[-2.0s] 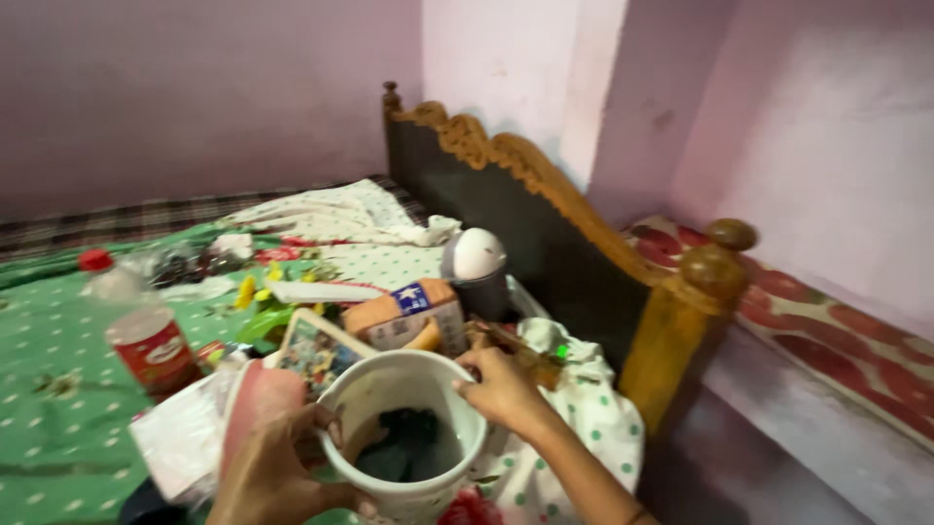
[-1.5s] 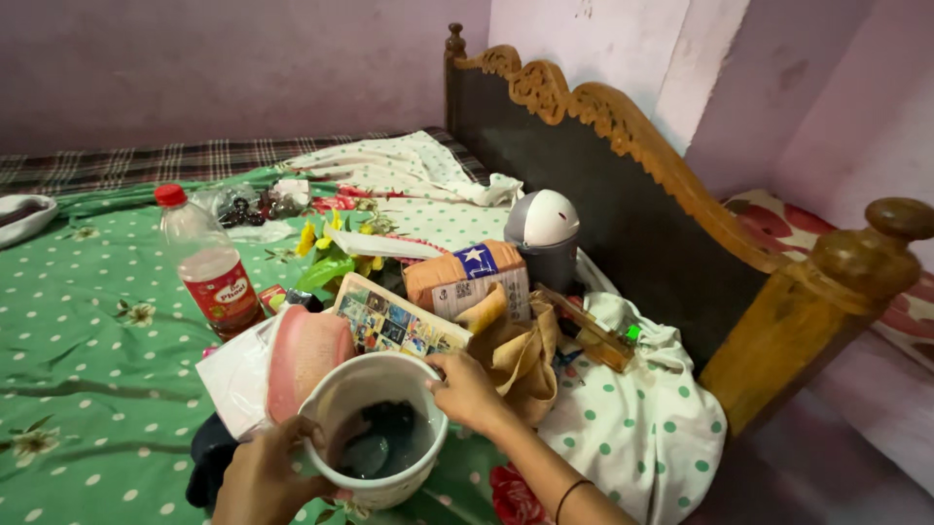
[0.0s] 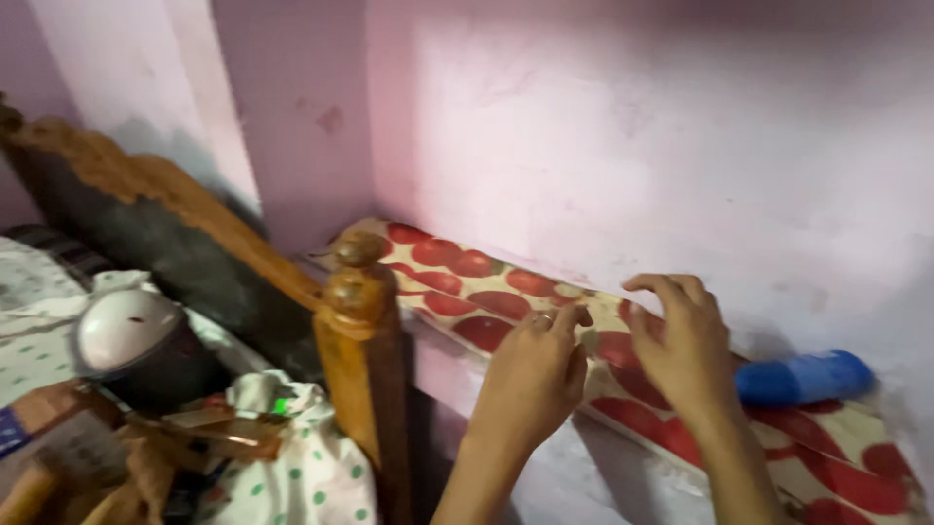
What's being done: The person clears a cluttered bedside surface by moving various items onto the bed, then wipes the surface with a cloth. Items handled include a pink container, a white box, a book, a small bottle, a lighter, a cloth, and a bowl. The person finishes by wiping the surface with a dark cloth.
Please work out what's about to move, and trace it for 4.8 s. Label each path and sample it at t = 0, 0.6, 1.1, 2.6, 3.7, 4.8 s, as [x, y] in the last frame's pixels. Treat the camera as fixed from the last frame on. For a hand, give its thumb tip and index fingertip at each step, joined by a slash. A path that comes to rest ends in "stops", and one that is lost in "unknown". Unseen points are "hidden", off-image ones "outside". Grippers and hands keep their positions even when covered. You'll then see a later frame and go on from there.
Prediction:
blue plastic bottle: [803, 379] [788, 371] [593, 279] [129, 492] stops
left hand: [581, 350]/[577, 324] [619, 365]/[599, 341] [542, 312]/[533, 289] outside outside outside
right hand: [634, 310]/[631, 286] [772, 409]/[746, 366] [572, 282]/[584, 262] outside outside outside

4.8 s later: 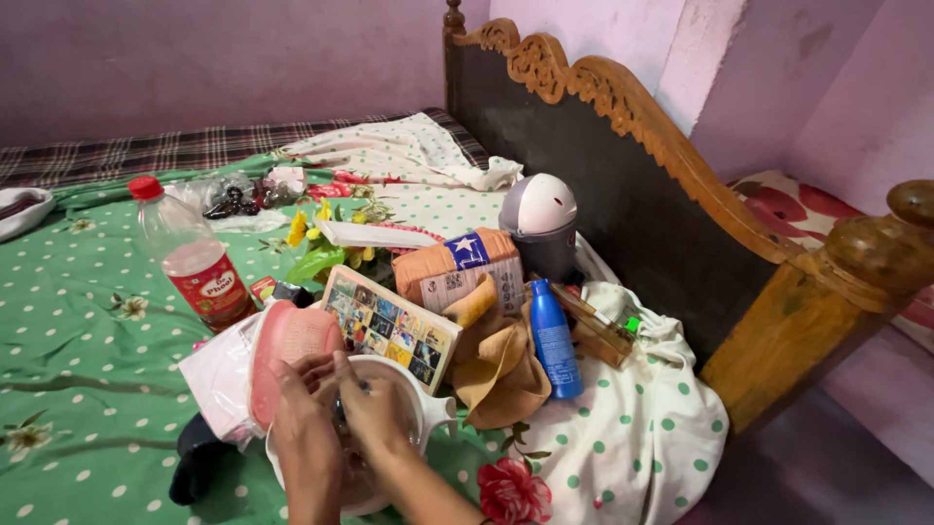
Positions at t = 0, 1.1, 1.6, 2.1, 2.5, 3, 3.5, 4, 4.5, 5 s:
dark green cloth: [347, 408] [556, 216] outside outside [921, 193] [790, 210] [757, 212] [768, 216] [762, 194] [779, 209]
left hand: [273, 365]/[334, 361] [495, 212]/[494, 212] outside outside/[915, 114] [760, 217]/[753, 184] [762, 216]/[738, 197] [754, 200]/[731, 202] [755, 175]/[740, 164] [753, 169]/[736, 144] [746, 169]/[739, 172]
right hand: [339, 352]/[332, 397] [544, 246]/[576, 203] outside outside [904, 177]/[929, 173] [780, 212]/[790, 224] [759, 210]/[749, 198] [774, 216]/[754, 197] [768, 187]/[760, 186] [792, 213]/[779, 194]

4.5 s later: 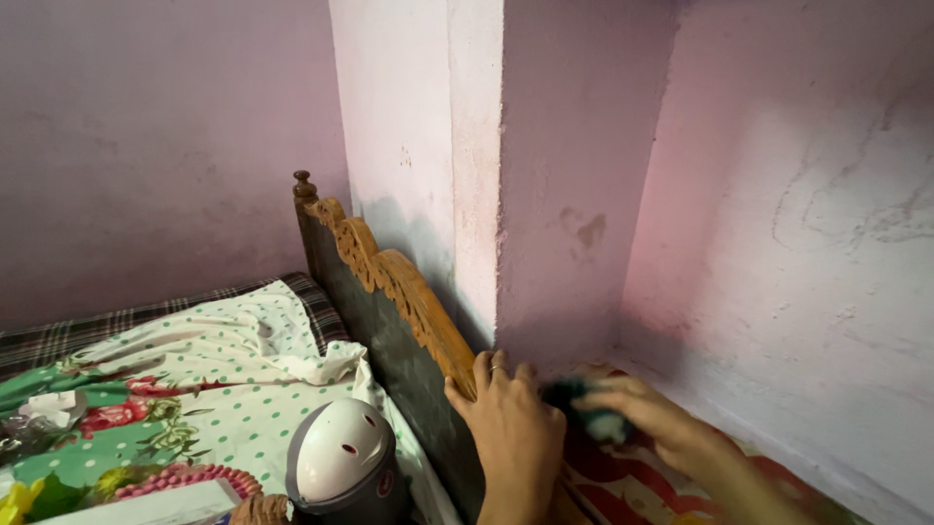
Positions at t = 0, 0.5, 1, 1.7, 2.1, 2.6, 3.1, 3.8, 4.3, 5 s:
dark green cloth: [587, 410] [620, 408] [584, 417] [639, 434] [634, 443] [674, 437] [666, 425] outside [717, 433] outside
left hand: [549, 410]/[528, 373] [543, 409]/[540, 407] [577, 453]/[544, 432] [571, 461]/[546, 434] [583, 472]/[544, 439] [591, 482]/[546, 442] [613, 431]/[541, 450] [618, 442]/[553, 431] [588, 468]/[574, 448] [618, 422]/[556, 444]
right hand: [589, 404]/[585, 395] [633, 416]/[616, 388] [611, 452]/[570, 410] [673, 463]/[639, 424] [656, 487]/[628, 437] [689, 481]/[667, 438] [666, 463]/[655, 425] outside [724, 471]/[716, 423] outside

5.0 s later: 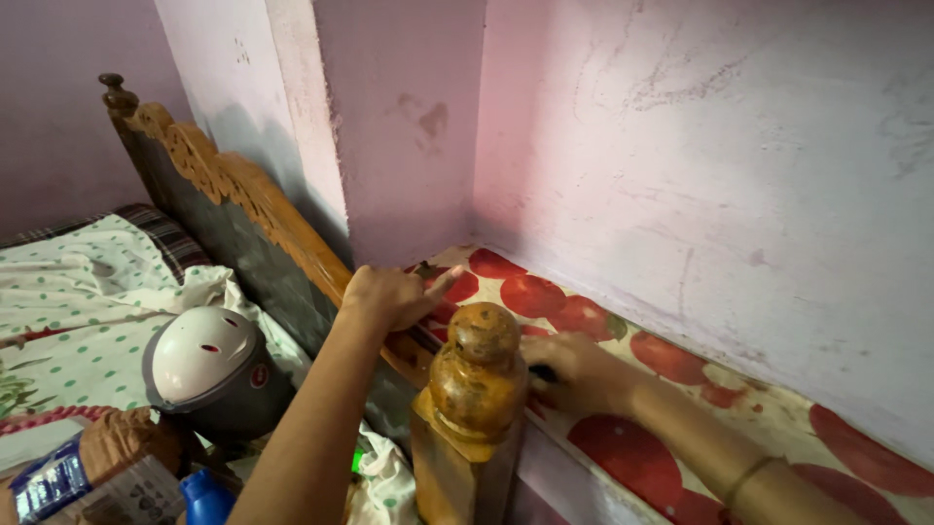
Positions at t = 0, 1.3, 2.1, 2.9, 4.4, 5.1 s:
dark green cloth: [541, 375] hidden [518, 317] [543, 322] [605, 329] [648, 352]
left hand: [456, 280]/[413, 312] [456, 272]/[410, 312] [458, 287]/[411, 309] [444, 327]/[423, 287] [437, 289]/[425, 283] [491, 238]/[496, 221]
right hand: [529, 386]/[502, 371] [498, 365]/[486, 349] [536, 357]/[511, 328] [556, 360]/[535, 326] [613, 364]/[594, 335] [631, 395]/[633, 351]

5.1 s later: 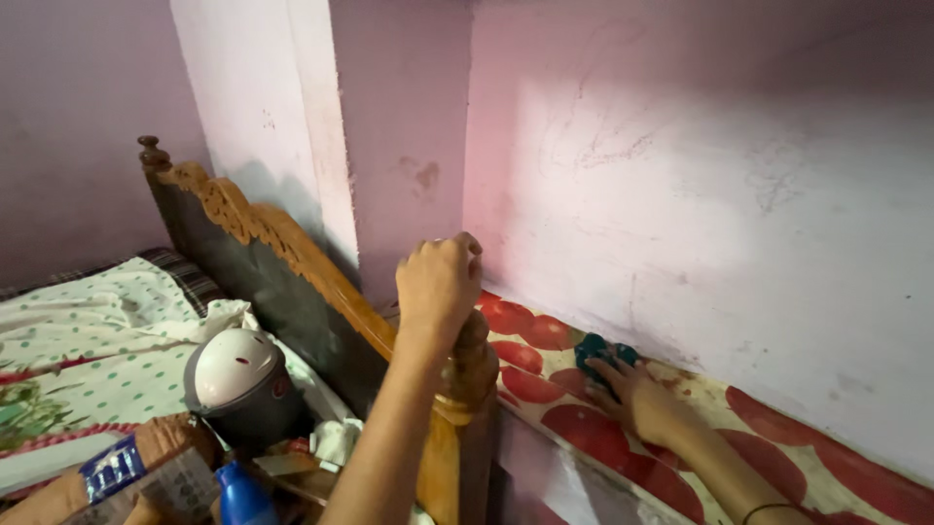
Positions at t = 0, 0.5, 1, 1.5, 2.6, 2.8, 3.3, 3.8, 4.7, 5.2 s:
dark green cloth: [603, 359] [598, 394] [548, 357] [585, 436] [575, 367] [595, 346] [617, 376] [642, 367] [644, 387] [621, 412]
left hand: [473, 265]/[477, 253] [575, 360]/[544, 341] [573, 374]/[563, 328] [577, 348]/[522, 326] [572, 399]/[542, 386] [592, 412]/[551, 403] [593, 402]/[537, 378] [599, 403]/[590, 398] [600, 387]/[591, 394] [595, 367]/[569, 360]
right hand: [589, 393]/[593, 360] [592, 438]/[580, 399] [557, 410]/[554, 397] [576, 446]/[562, 427] [586, 399]/[571, 372] [588, 368]/[585, 343] [618, 409]/[612, 379] [631, 398]/[632, 368] [652, 419]/[638, 388] [623, 447]/[603, 419]

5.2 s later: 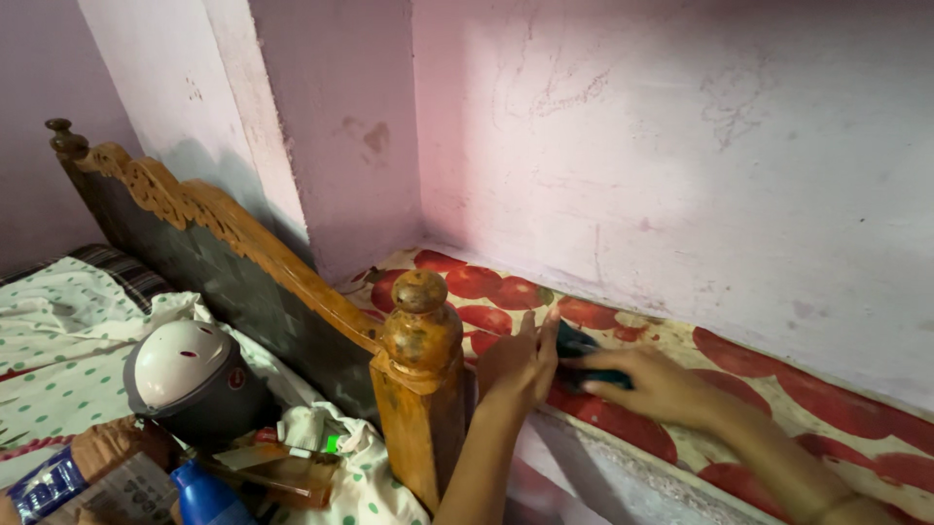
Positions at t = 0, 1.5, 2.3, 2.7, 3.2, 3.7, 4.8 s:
dark green cloth: [584, 356] [613, 397] [650, 420] [753, 467] [727, 457] [719, 423] [657, 346]
left hand: [554, 314]/[531, 311] [571, 333]/[552, 342] [581, 389]/[557, 362] [581, 387]/[558, 359] [583, 390]/[560, 354] [581, 389]/[558, 353] [608, 375]/[562, 356]
right hand: [588, 390]/[567, 366] [605, 431]/[604, 400] [636, 457]/[641, 420] [721, 491]/[737, 478] [711, 489]/[719, 468] [663, 446]/[680, 422] [639, 367]/[657, 356]

